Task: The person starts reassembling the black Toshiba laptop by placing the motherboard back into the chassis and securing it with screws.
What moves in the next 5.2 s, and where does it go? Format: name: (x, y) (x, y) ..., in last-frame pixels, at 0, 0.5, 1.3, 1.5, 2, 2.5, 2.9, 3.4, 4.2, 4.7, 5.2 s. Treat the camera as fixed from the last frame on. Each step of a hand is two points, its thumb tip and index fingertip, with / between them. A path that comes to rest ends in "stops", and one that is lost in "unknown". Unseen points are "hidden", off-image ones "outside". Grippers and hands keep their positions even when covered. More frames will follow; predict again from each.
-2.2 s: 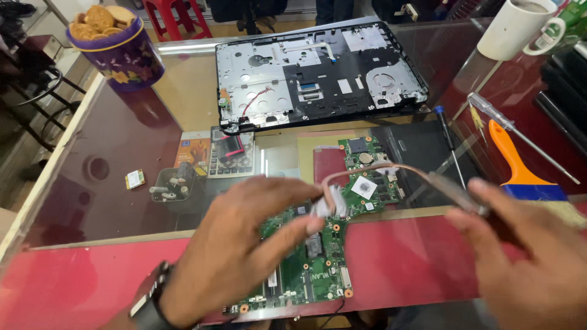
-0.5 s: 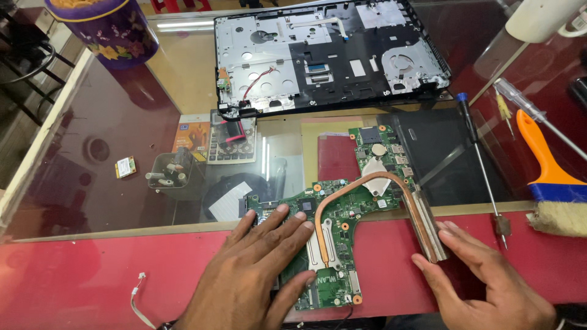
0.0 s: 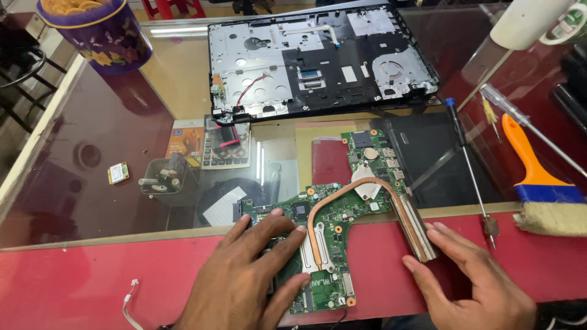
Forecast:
black screwdriver with blue cap: (468, 163) (468, 163) (468, 163) (468, 163) (468, 163) (468, 163) (493, 147) (472, 157) (498, 171) (578, 158) outside
left hand: (305, 280)/(304, 240) (306, 280)/(304, 240) (305, 287)/(305, 237) (302, 280)/(305, 236) (301, 279)/(304, 232) (301, 277)/(305, 235) (302, 280)/(302, 234) (303, 281)/(302, 235) (308, 286)/(309, 246) (318, 264)/(306, 250) (317, 265)/(303, 243)
right hand: (410, 253)/(436, 232) (418, 260)/(436, 239) (416, 260)/(432, 246) (415, 260)/(431, 245) (496, 234)/(505, 216) (473, 207)/(479, 187) (489, 200)/(489, 167) (437, 240)/(415, 210) (390, 242)/(388, 228) (438, 220)/(419, 199) (452, 163)/(470, 91)

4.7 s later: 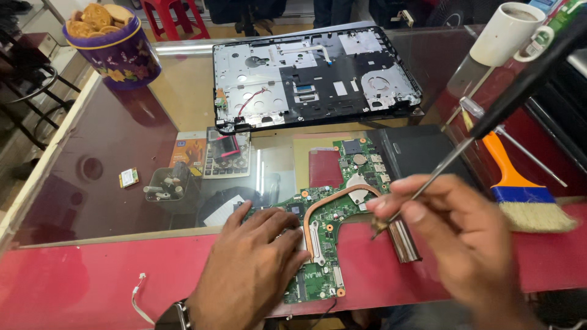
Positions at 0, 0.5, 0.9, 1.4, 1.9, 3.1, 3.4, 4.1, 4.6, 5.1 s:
black screwdriver with blue cap: (470, 140) (489, 100) (426, 98) (338, 132) (338, 134) (411, 84) (415, 85) (408, 89) stops
left hand: (311, 257)/(301, 245) (311, 258)/(298, 238) (311, 264)/(300, 239) (310, 262)/(314, 224) (309, 261)/(317, 220) (313, 253)/(345, 203) (312, 260)/(357, 191) (313, 266)/(346, 206) (310, 265)/(351, 204) (314, 265)/(355, 204)
right hand: (412, 210)/(397, 193) (421, 161)/(434, 101) (387, 142)/(373, 113) (329, 170)/(319, 161) (329, 171)/(318, 160) (393, 110)/(380, 102) (396, 113)/(385, 107) (391, 116)/(379, 108) stops

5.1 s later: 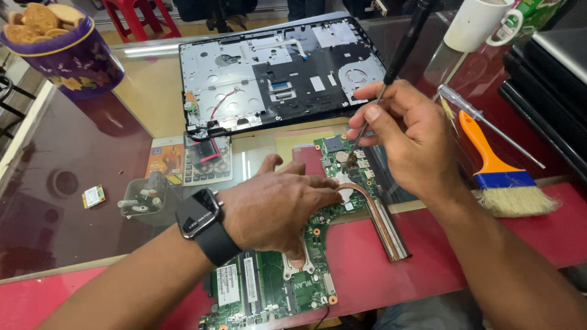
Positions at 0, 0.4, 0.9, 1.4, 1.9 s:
black screwdriver with blue cap: (385, 85) (391, 83) (386, 91) (404, 89) (395, 91)
left hand: (304, 274)/(342, 205) (303, 274)/(330, 217) (307, 267)/(331, 218) (304, 265)/(339, 207) (328, 204)/(331, 189)
right hand: (370, 110)/(358, 103) (374, 110)/(360, 101) (369, 122)/(356, 115) (391, 110)/(369, 103) (384, 109)/(366, 107)

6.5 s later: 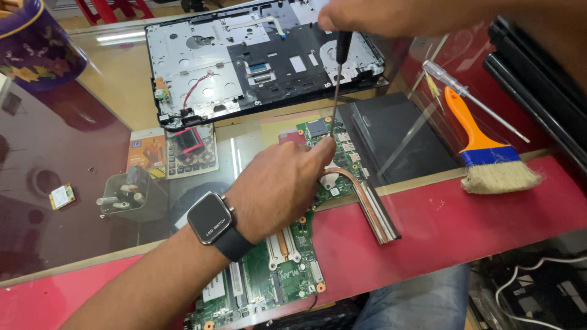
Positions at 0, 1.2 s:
black screwdriver with blue cap: (339, 70) (361, 95)
left hand: (304, 175)/(320, 169) (339, 178)/(322, 176)
right hand: (320, 29)/(332, 46) (368, 40)/(363, 47)

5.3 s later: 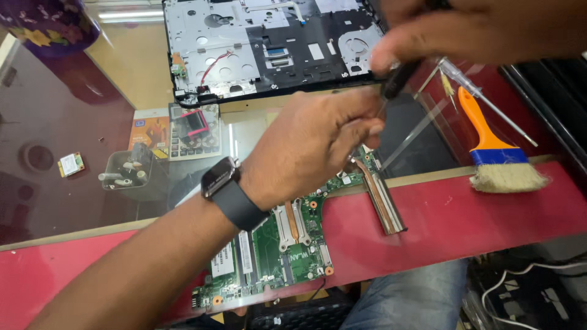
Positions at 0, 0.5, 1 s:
left hand: (378, 122)/(374, 136) (372, 126)/(364, 137) (376, 139)/(368, 151)

